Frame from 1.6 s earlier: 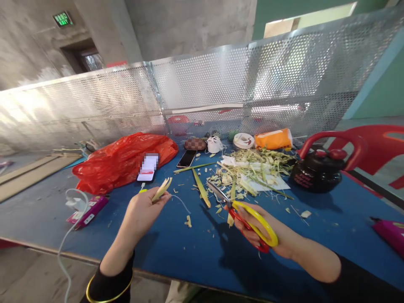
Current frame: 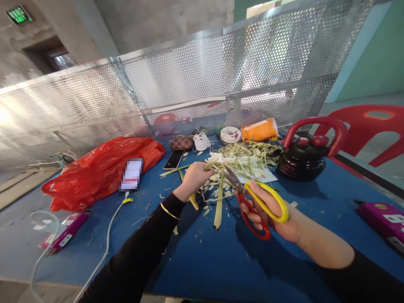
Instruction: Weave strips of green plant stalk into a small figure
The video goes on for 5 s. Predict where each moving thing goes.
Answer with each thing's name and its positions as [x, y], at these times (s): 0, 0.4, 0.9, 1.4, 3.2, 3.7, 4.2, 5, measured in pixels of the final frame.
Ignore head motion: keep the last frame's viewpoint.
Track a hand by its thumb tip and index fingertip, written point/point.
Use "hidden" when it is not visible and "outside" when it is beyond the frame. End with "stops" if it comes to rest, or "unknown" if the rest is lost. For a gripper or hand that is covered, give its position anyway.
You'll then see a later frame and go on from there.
scissors with red and yellow handles: [249, 198] [249, 198] [246, 204] [249, 201] hidden hidden hidden [276, 224]
bundle of green stalk strips: [209, 166] [205, 159] [203, 160] [195, 166] [168, 192] [172, 193] [174, 192] [161, 188]
left hand: [212, 172]/[211, 177] [208, 167]/[206, 172] [206, 168]/[204, 173] [198, 173]/[196, 178] [164, 196]/[164, 204] [166, 201]/[169, 205] [168, 199]/[172, 203] [167, 194]/[169, 199]
right hand: [246, 183]/[236, 194] [247, 184]/[234, 194] [243, 185]/[231, 199] [241, 189]/[235, 196] [190, 116]/[193, 115] [196, 146]/[201, 130] [197, 140]/[202, 132] [168, 199]/[170, 199]

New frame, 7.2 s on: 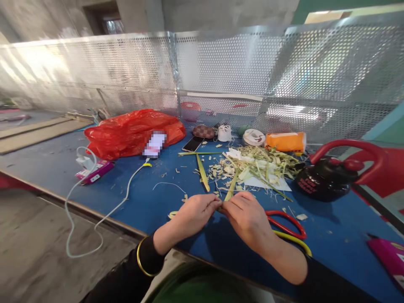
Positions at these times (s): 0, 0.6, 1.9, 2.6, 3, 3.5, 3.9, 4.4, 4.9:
bundle of green stalk strips: [205, 207] [207, 209] [141, 199] [133, 221] [168, 198] [210, 196] [204, 198] [228, 189] [231, 187]
short piece of thin white string: [169, 183] [169, 183] [169, 183] [159, 186] [186, 175] [239, 174] [231, 170] stops
left hand: [220, 201]/[222, 211] [205, 205]/[204, 219] [146, 198]/[150, 202] [146, 199]/[147, 199] [188, 171]/[188, 173] [238, 181]/[233, 187] [231, 184]/[227, 186] [234, 189]/[231, 191] [234, 187]/[232, 194]
right hand: [222, 207]/[224, 214] [218, 213]/[217, 198] [232, 170]/[225, 167] [176, 182]/[177, 185] [203, 177]/[202, 176] [243, 182]/[242, 187] [239, 186]/[240, 193] [237, 185]/[236, 188] [238, 188]/[234, 187]

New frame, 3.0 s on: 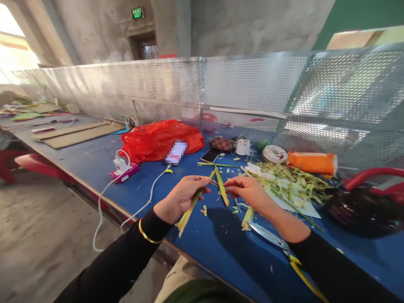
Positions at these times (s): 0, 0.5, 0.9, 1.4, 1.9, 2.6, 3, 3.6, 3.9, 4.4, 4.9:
bundle of green stalk strips: [193, 205] [233, 209] [226, 210] [252, 204] [255, 203] [228, 209] [234, 214] [228, 213] [236, 212] [254, 201] [233, 206]
short piece of thin white string: [220, 185] [265, 199] [258, 197] [260, 197] [260, 198] [263, 194] [264, 202] [265, 200] [266, 206] [261, 197] [262, 206]
left hand: [213, 181]/[212, 183] [264, 198]/[257, 203] [255, 200]/[251, 201] [258, 206]/[255, 207] [258, 203]/[256, 210] [251, 190]/[249, 196] [262, 200]/[259, 209] [259, 205]/[259, 209] [261, 220]/[260, 225] [256, 200]/[257, 204] [254, 213]/[255, 218]
right hand: [226, 189]/[225, 188] [268, 199]/[267, 205] [263, 203]/[264, 211] [262, 202]/[260, 205] [262, 205]/[258, 203] [283, 198]/[278, 204] [267, 204]/[265, 212] [273, 208]/[269, 216] [269, 207]/[265, 213] [263, 207]/[262, 214] [265, 208]/[264, 216]

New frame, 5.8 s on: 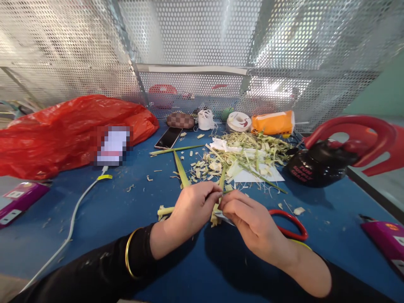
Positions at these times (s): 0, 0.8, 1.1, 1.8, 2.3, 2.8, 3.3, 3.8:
bundle of green stalk strips: [193, 206] [205, 204] [193, 206] [195, 206] [196, 208] [198, 219] [198, 222] [197, 223]
left hand: [216, 193]/[222, 198] [223, 199]/[226, 203] [215, 190]/[220, 194] [220, 191]/[222, 195] [221, 197]/[227, 201] [228, 195]/[223, 197] stops
right hand: [229, 212]/[224, 222] [230, 195]/[231, 204] [229, 207]/[222, 214] [228, 193]/[229, 192] [227, 204]/[233, 217] [218, 206]/[220, 205] [220, 205]/[228, 215] [221, 204]/[230, 217]

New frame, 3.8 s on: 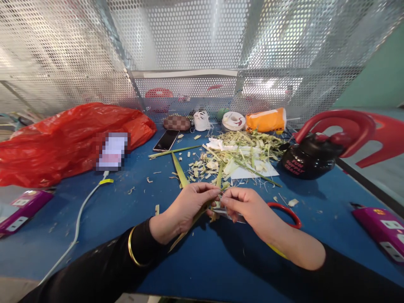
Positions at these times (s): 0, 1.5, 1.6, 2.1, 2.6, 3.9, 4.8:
bundle of green stalk strips: [196, 219] [195, 242] [198, 249] [200, 262] [201, 261] [203, 260] [198, 256]
short piece of thin white string: [220, 196] [211, 198] [209, 202] [197, 209] [200, 202] [208, 205] [207, 203]
left hand: [223, 190]/[221, 194] [214, 193]/[212, 198] [212, 197]/[211, 203] [196, 208]/[194, 210] [203, 202]/[199, 208] [210, 207]/[210, 211] [208, 206]/[205, 204]
right hand: [217, 200]/[226, 211] [220, 201]/[216, 211] [219, 203]/[215, 213] [207, 220]/[203, 228] [208, 214]/[207, 222] [212, 200]/[210, 204] [213, 210]/[214, 217]

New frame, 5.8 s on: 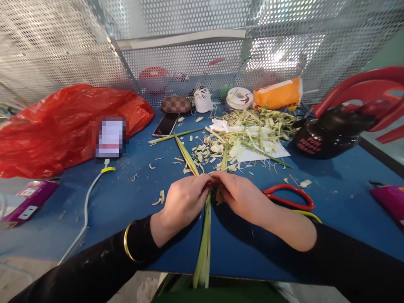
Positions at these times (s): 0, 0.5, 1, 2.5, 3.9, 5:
left hand: [207, 187]/[209, 186] [208, 183]/[207, 186] [211, 184]/[212, 185] [202, 186]/[202, 192] [214, 180]/[207, 188] [216, 186]/[211, 187]
right hand: [223, 187]/[210, 180] [222, 185]/[212, 178] [219, 182]/[213, 186] [217, 184]/[217, 193] [217, 183]/[222, 193] [219, 185]/[214, 189]

